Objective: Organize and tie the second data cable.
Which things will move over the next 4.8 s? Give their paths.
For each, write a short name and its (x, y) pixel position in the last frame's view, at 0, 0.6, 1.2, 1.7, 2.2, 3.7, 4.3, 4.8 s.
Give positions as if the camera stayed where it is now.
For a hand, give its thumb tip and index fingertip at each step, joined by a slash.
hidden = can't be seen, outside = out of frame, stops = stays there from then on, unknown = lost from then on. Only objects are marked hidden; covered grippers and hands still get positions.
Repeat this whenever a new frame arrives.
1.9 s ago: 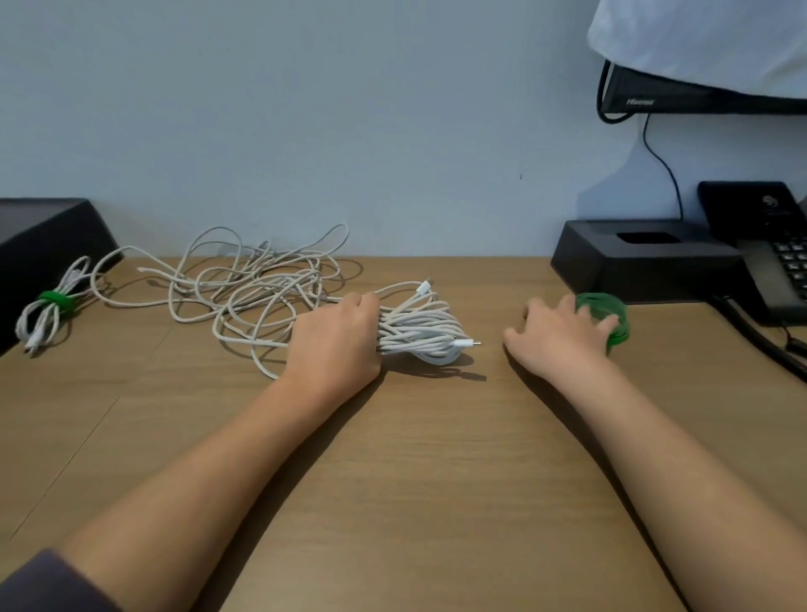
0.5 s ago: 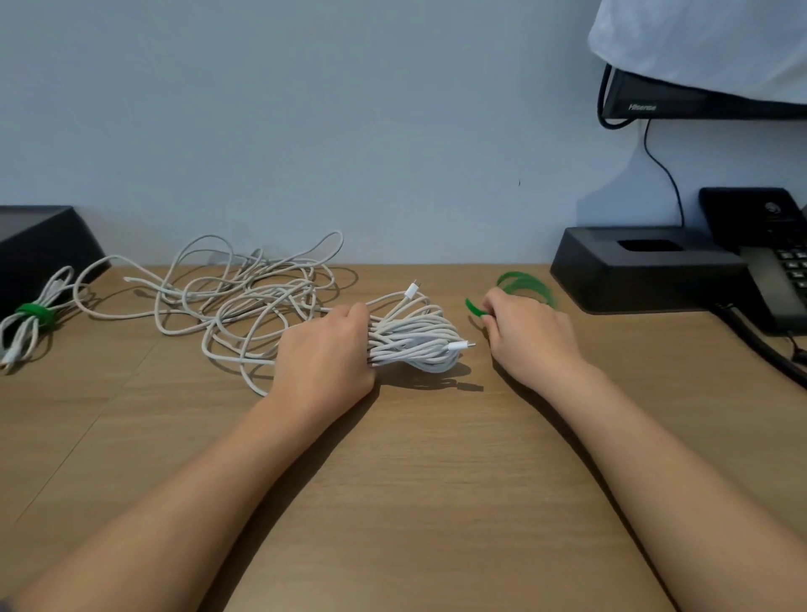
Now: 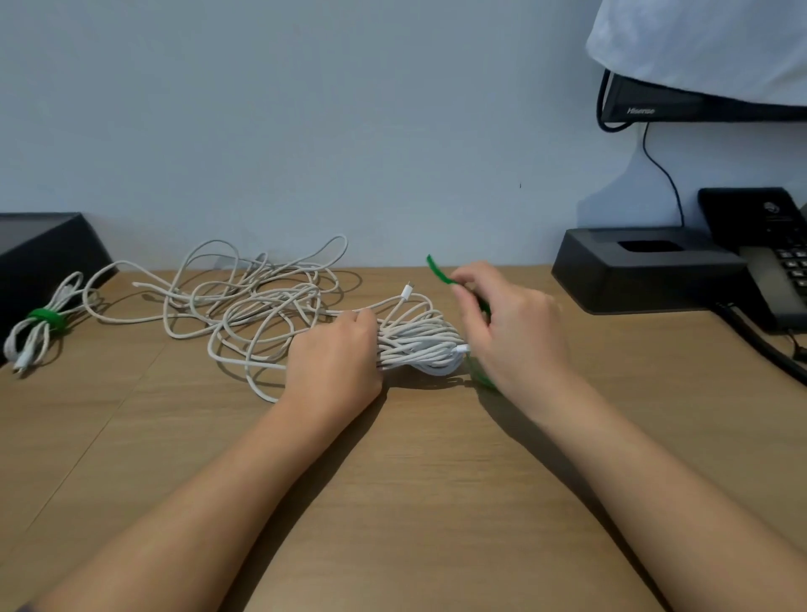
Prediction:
coiled white data cable: (391, 339) (389, 342) (390, 342) (389, 342) (383, 333) (396, 326) (395, 330) (371, 312)
green velcro strap: (477, 300) (482, 307) (488, 256) (474, 314) (410, 309) (424, 341) (424, 344) (381, 310)
green velcro strap: (482, 376) (487, 378) (593, 257) (511, 287) stops
left hand: (371, 351)/(364, 336) (368, 351)/(363, 337) (369, 350)/(363, 336) (366, 347)/(363, 336) (366, 343)/(362, 329) (370, 339)/(375, 317) (375, 347)/(379, 320) (371, 325)/(358, 298)
right hand: (457, 280)/(455, 279) (491, 304)/(489, 309) (498, 256)/(494, 263) (452, 300)/(457, 318) (415, 308)/(398, 325) (402, 310)/(399, 306) (399, 310)/(396, 309) (391, 308)/(392, 297)

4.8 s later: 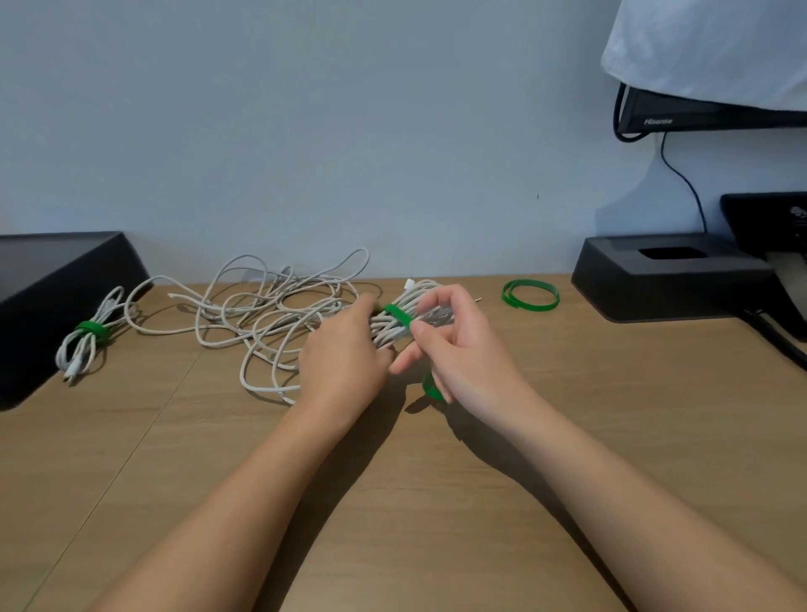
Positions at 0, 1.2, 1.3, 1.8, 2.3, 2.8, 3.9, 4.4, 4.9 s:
coiled white data cable: (393, 322) (388, 320) (385, 319) (380, 313) (375, 311) (389, 317) (398, 337) (417, 330) (417, 335)
green velcro strap: (406, 319) (388, 324) (386, 324) (386, 322) (390, 319) (395, 325) (394, 343) (405, 333) (426, 341)
left hand: (394, 334)/(381, 308) (400, 347)/(398, 324) (398, 347)/(398, 323) (396, 349)/(397, 328) (401, 343)/(395, 325) (418, 361)/(419, 347) (420, 377)/(453, 367) (425, 342)/(438, 322) (416, 332)/(433, 334)
right hand: (414, 318)/(415, 307) (408, 331)/(415, 366) (409, 332)/(418, 367) (409, 338)/(414, 372) (425, 329)/(437, 364) (427, 330)/(433, 356) (415, 349)/(400, 342) (424, 337)/(427, 332) (438, 342)/(440, 349)

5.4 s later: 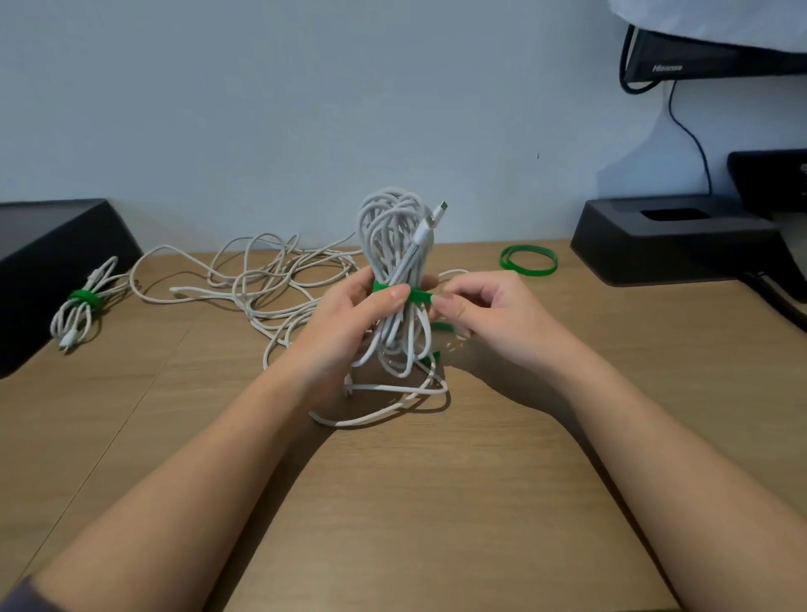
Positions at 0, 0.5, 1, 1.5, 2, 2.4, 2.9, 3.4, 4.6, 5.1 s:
coiled white data cable: (398, 288) (416, 295) (409, 298) (415, 295) (413, 298) (422, 298) (412, 284) (410, 284) (390, 291) (391, 287)
left hand: (408, 293)/(422, 275) (406, 292)/(430, 297) (395, 290)/(424, 287) (401, 288)/(431, 290) (408, 292)/(427, 291) (413, 295)/(434, 290) (400, 274)/(426, 293) (393, 273)/(426, 288) (391, 290)/(408, 299) (393, 289)/(410, 289)
right hand: (425, 293)/(428, 319) (435, 292)/(436, 313) (436, 302)/(435, 322) (436, 293)/(439, 319) (429, 299)/(426, 318) (430, 297)/(425, 315) (436, 293)/(435, 313) (436, 292)/(437, 317) stops

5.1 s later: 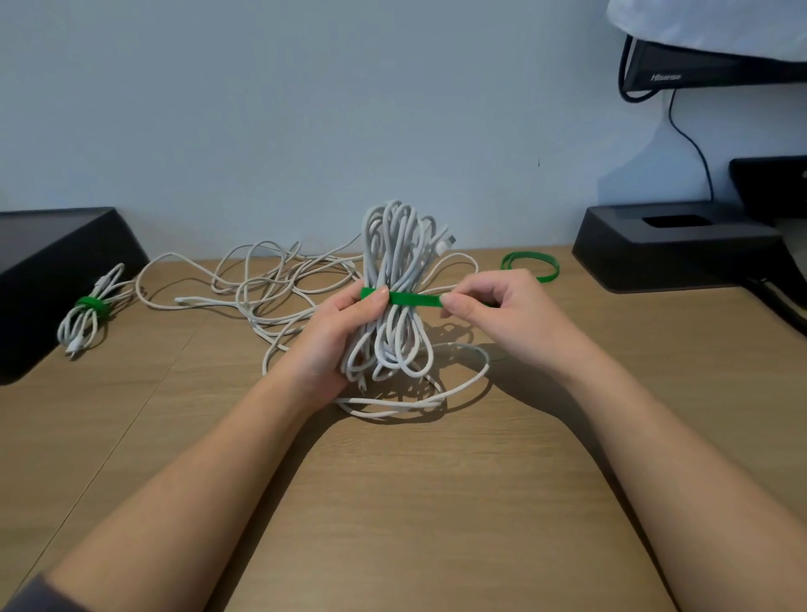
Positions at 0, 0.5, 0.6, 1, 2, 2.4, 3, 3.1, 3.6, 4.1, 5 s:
coiled white data cable: (392, 294) (411, 302) (412, 302) (404, 311) (401, 306) (405, 312) (396, 309) (394, 310) (399, 316) (410, 315) (411, 315)
green velcro strap: (409, 298) (413, 303) (412, 305) (411, 305) (409, 305) (406, 312) (403, 306) (400, 305) (412, 312) stops
left hand: (394, 296)/(411, 296) (402, 294)/(426, 305) (402, 293)/(425, 297) (424, 313)/(426, 297) (393, 289)/(417, 294) (397, 292)/(425, 295) (379, 292)/(416, 303) (376, 294)/(414, 307) (398, 299)/(425, 322) (391, 298)/(433, 305) (414, 320)/(429, 310)
right hand: (442, 296)/(437, 313) (433, 302)/(425, 306) (428, 302)/(425, 310) (415, 311)/(443, 332) (439, 303)/(437, 319) (425, 306)/(423, 318) (431, 312)/(423, 327) (428, 312)/(423, 327) (434, 306)/(433, 324) (434, 316)/(438, 327) (430, 317)/(431, 320)

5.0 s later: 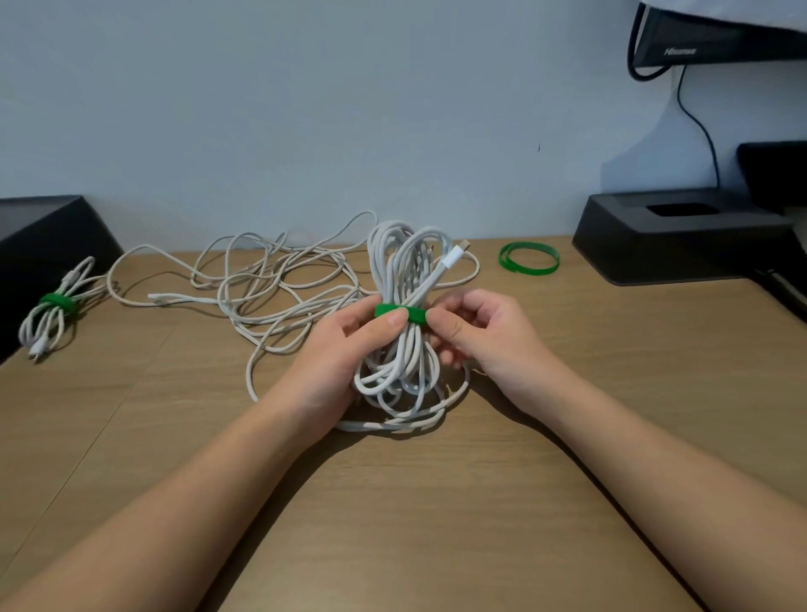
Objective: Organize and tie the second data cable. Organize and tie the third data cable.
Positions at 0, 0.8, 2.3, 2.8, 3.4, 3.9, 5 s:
coiled white data cable: (403, 314) (411, 310) (66, 299) (75, 293) (71, 310) stops
green velcro strap: (406, 313) (413, 315) (87, 304) (81, 301) (75, 298) stops
loose tangled white data cable: (269, 288) (269, 288) (280, 297) (343, 285) (355, 296) (348, 293) (371, 290)
left hand: (407, 319)/(423, 307) (402, 312)/(414, 294) (90, 305)/(60, 321) (88, 304)/(71, 297) (205, 304)/(179, 299) (208, 301)/(189, 304) (361, 317)/(369, 317)
right hand: (425, 315)/(426, 319) (432, 317)/(424, 312) (266, 336)/(280, 301) (336, 311)/(346, 288) (394, 310)/(392, 290) (393, 307)/(383, 289) (449, 303)/(446, 275)

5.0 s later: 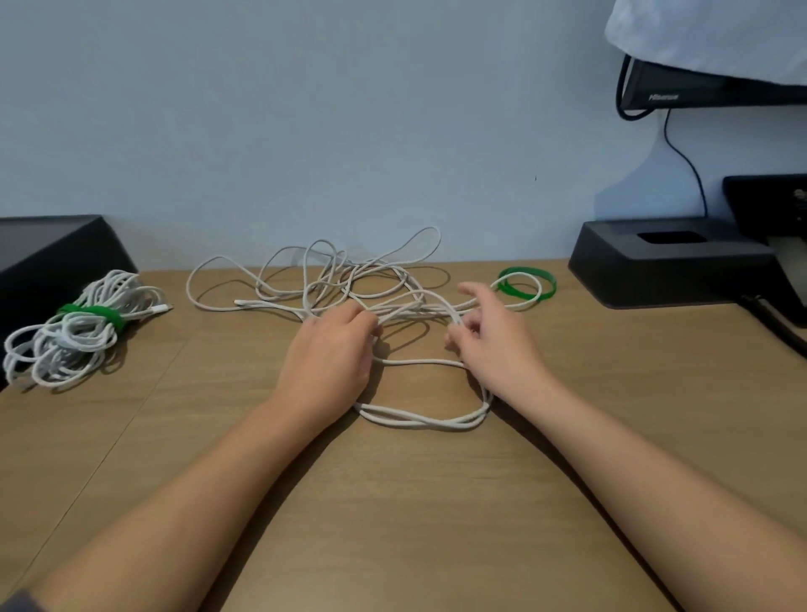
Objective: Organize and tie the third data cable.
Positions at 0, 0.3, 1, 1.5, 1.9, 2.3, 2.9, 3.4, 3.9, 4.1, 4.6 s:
loose tangled white data cable: (376, 310) (379, 315) (392, 316) (397, 315) (393, 325) (386, 326) (388, 328) (391, 327) (362, 297) (374, 304) (384, 313)
left hand: (366, 336)/(373, 336) (367, 331)/(357, 319) (412, 320)/(407, 327) (419, 327)/(413, 334) (447, 361)/(429, 364) (405, 343)/(374, 342) (393, 326)/(386, 310) (385, 332)/(398, 350) (282, 281)/(282, 280) (364, 314)/(356, 279) (394, 318)/(406, 338)
right hand: (451, 323)/(447, 297) (481, 298)/(471, 304) (500, 256)/(487, 257) (476, 287)/(440, 285) (488, 281)/(481, 297) (490, 272)/(451, 291) (439, 324)/(438, 360) (441, 347)/(416, 333) (465, 308)/(438, 282) (457, 319)/(429, 299) (450, 322)/(436, 328)

